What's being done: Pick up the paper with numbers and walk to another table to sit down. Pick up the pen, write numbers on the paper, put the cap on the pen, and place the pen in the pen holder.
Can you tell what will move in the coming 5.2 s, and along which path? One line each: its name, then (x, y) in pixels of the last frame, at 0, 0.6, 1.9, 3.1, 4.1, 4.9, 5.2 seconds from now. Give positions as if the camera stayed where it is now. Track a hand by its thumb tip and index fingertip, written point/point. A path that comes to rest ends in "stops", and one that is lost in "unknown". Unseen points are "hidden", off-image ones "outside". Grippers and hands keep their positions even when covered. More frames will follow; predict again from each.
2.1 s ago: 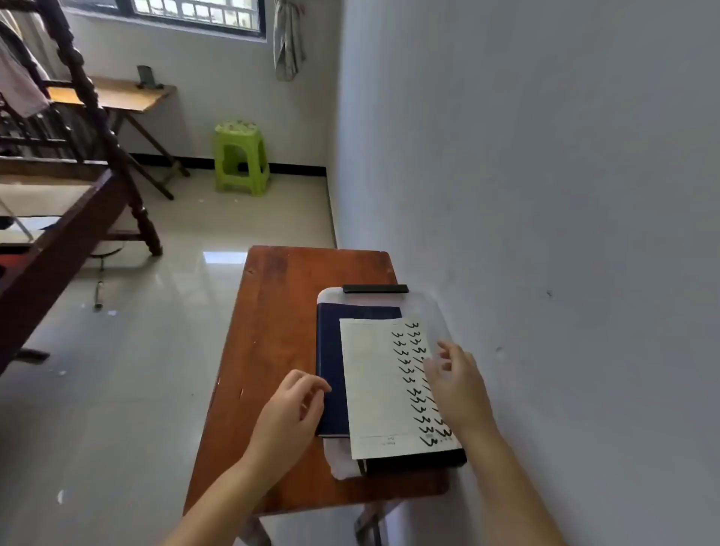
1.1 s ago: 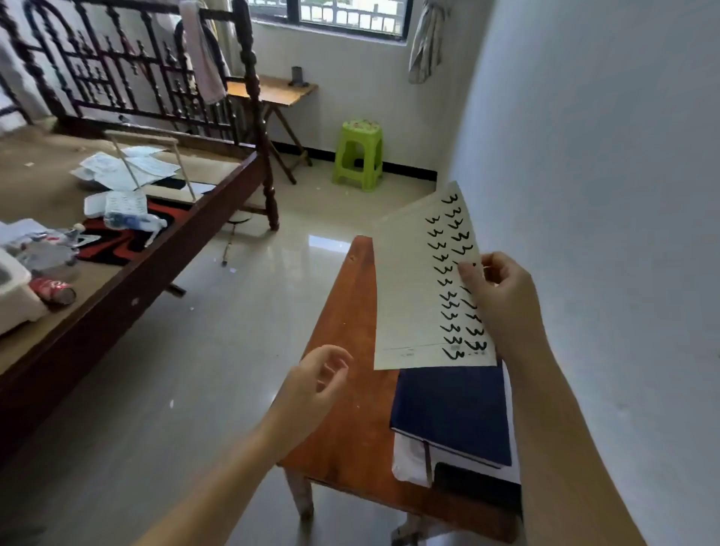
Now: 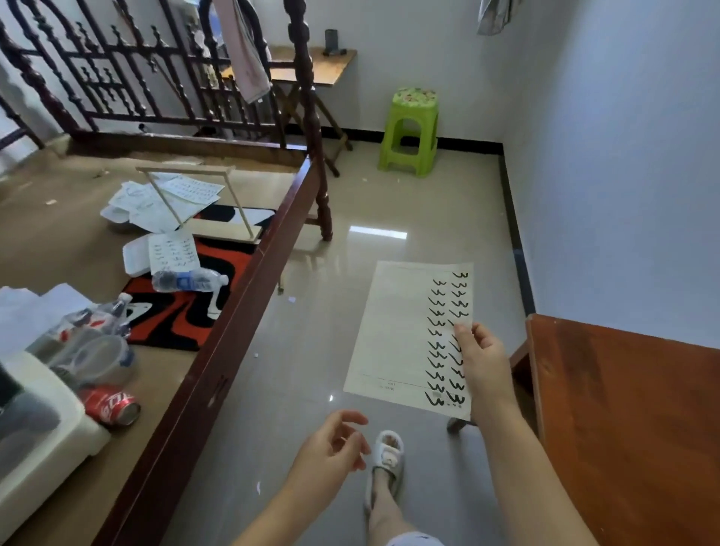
white paper with handwritten numbers: (413, 335) (408, 137) (406, 11) (338, 2) (329, 44) (336, 60) (337, 56)
left hand: (353, 437)/(366, 428) (374, 203)/(377, 204) (386, 37)/(388, 37) (334, 30)/(337, 30) (328, 48)/(326, 46) (345, 56)/(336, 62) (346, 50)/(335, 57)
right hand: (455, 321)/(444, 326) (427, 119)/(420, 130) (417, 8)/(415, 10) outside/(341, 0) (331, 33)/(328, 36) (332, 50)/(328, 51) (331, 50)/(331, 50)

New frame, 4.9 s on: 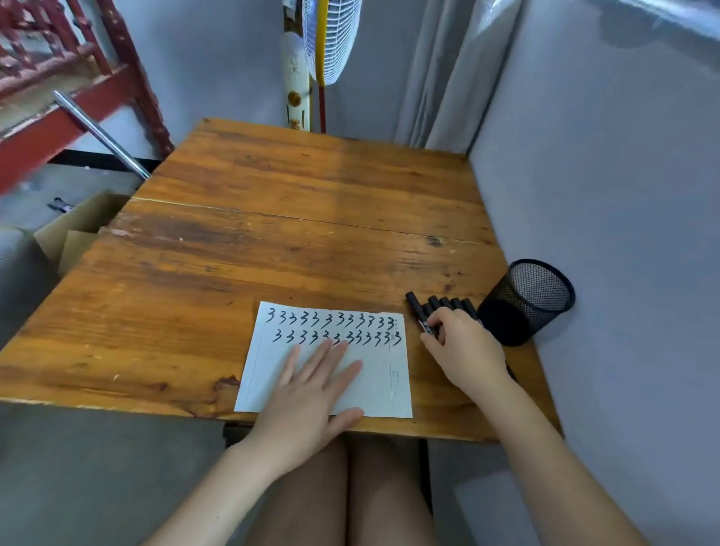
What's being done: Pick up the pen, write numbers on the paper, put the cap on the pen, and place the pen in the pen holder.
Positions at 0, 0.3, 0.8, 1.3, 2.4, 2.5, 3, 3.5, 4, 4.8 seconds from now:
black marker pen: (426, 322) (424, 320) (410, 392) (452, 368) (444, 365) (442, 366) (446, 369) (489, 370) (489, 343) (542, 303)
left hand: (362, 400)/(354, 363) (368, 402)/(362, 352) (388, 391)/(380, 374) (409, 398)/(385, 395) (398, 408)/(381, 399) (398, 408)/(380, 401) (400, 409)/(382, 402) (422, 384)/(413, 372) (448, 361)/(402, 394) (417, 369)/(409, 375)
right hand: (423, 326)/(427, 311) (426, 321)/(439, 319) (416, 380)/(409, 384) (404, 346)/(429, 384) (423, 343)/(418, 361) (421, 345)/(415, 360) (422, 349)/(419, 370) (461, 346)/(449, 373) (452, 331)/(446, 360) (535, 294)/(533, 290)

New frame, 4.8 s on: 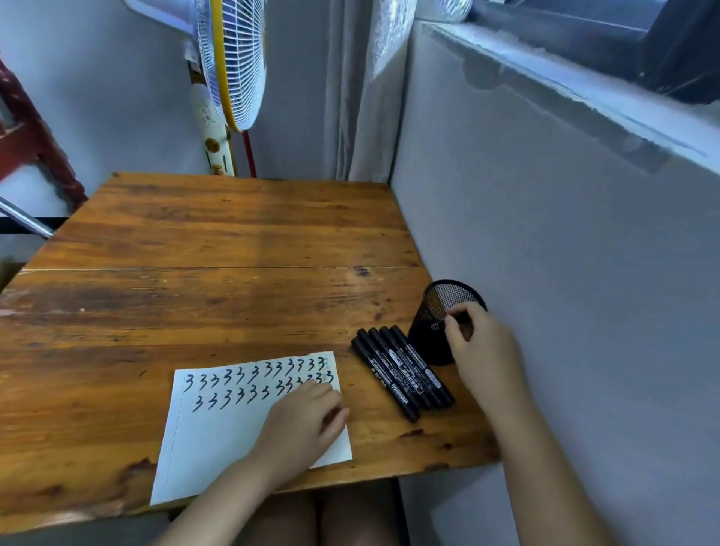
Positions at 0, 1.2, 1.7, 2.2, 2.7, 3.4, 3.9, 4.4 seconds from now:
black marker pen: (385, 379) (351, 383) (357, 392) (370, 404) (365, 407) (383, 415) (364, 421) (367, 400)
left hand: (348, 409)/(344, 416) (329, 406)/(320, 406) (287, 435)/(252, 470) (302, 439)/(281, 448) (303, 435)/(282, 444) (318, 447)/(305, 445) (335, 451)/(304, 479) (343, 416)/(303, 446)
right hand: (448, 314)/(447, 309) (338, 364)/(336, 389) (330, 375)/(344, 402) (345, 384)/(337, 406) (339, 392)/(333, 410) (359, 398)/(342, 425) (344, 411)/(333, 445) (353, 373)/(342, 396)

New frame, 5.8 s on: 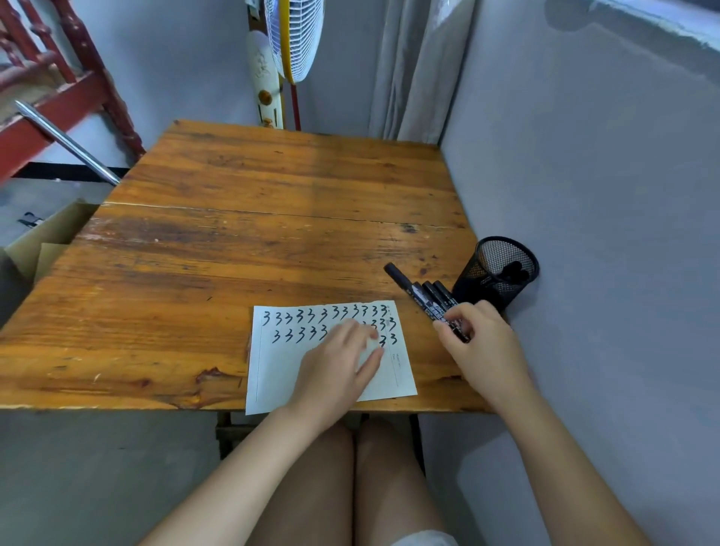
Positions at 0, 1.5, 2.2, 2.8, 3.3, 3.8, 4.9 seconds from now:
black marker pen: (426, 303) (456, 317) (418, 350) (440, 339) (433, 325) (492, 246) (486, 253)
black marker pen: (435, 313) (435, 313) (435, 313) (435, 313) (435, 313) (435, 313) (418, 312)
left hand: (381, 347)/(374, 336) (350, 333)/(320, 373) (363, 359)/(338, 362) (367, 358)/(347, 358) (390, 341)/(361, 373) (376, 364)/(357, 357) (369, 360)/(359, 330)
right hand: (436, 320)/(443, 318) (411, 306)/(429, 326) (391, 330)/(392, 350) (413, 321)/(405, 344) (389, 316)/(406, 340) (518, 233)/(510, 242) (437, 318)/(437, 321)

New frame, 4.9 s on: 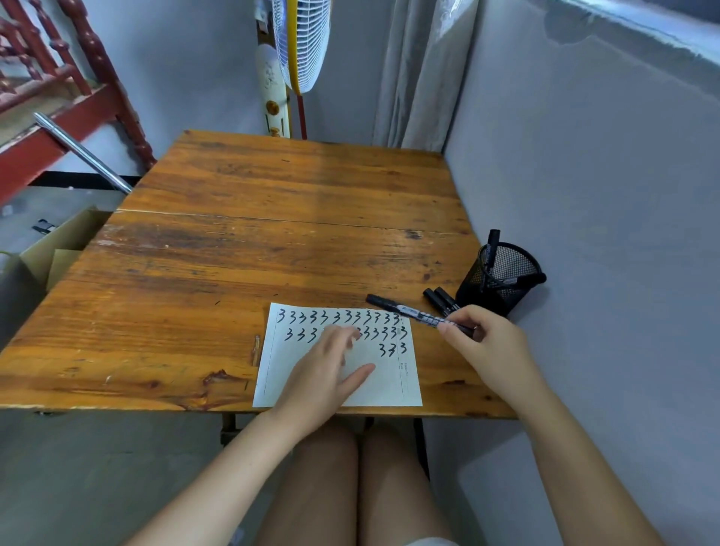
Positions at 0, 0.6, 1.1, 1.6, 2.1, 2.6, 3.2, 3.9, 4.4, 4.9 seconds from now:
black marker pen: (421, 316) (416, 340) (416, 355) (417, 357) (445, 346) (444, 327) (556, 246) (518, 272) stops
black marker pen: (443, 308) (443, 308) (443, 308) (443, 308) (443, 308) (443, 308) (443, 308) (456, 321) (412, 324) (429, 352)
left hand: (373, 364)/(363, 335) (390, 366)/(367, 400) (368, 381)/(351, 376) (366, 376)/(351, 373) (385, 367)/(368, 366) (408, 349)/(376, 387) (369, 368)/(360, 373) (367, 361)/(360, 368) (364, 346)/(349, 309) (404, 373)/(402, 364)
right hand: (440, 323)/(440, 326) (371, 342)/(394, 364) (393, 338)/(390, 356) (397, 342)/(395, 358) (419, 327)/(408, 353) (406, 324)/(412, 348) (573, 230)/(564, 232) (462, 332)/(474, 321) (429, 340)/(426, 340) (384, 338)/(404, 367)

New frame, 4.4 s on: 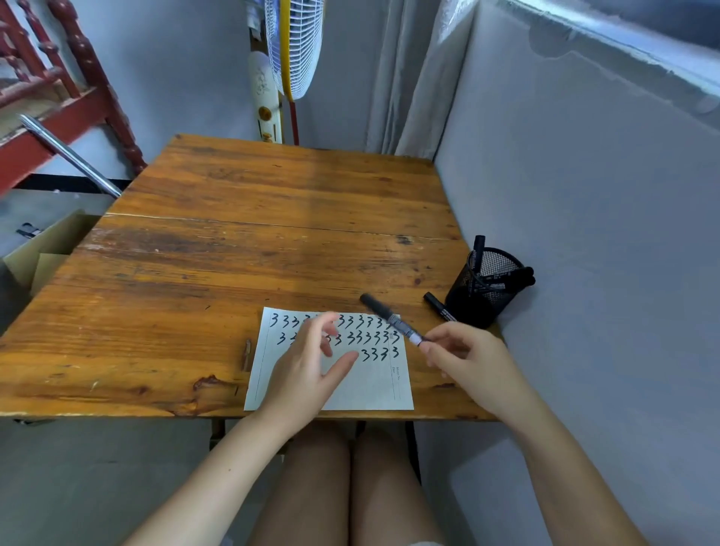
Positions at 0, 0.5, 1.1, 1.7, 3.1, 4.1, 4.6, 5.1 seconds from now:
black marker pen: (403, 328) (420, 354) (479, 316) (394, 372) (402, 355) (460, 297) (499, 276) (506, 276)
left hand: (355, 349)/(341, 313) (394, 376)/(393, 367) (324, 332)/(297, 367) (333, 371)/(312, 377) (362, 373)/(356, 374) (364, 346)/(372, 336) (353, 373)/(358, 374) (357, 371)/(368, 368)
right hand: (419, 343)/(417, 343) (375, 341)/(394, 370) (431, 298)/(442, 323) (369, 356)/(364, 353) (389, 330)/(383, 361) (520, 266)/(507, 269) (510, 263)/(506, 257) (471, 341)/(477, 336)

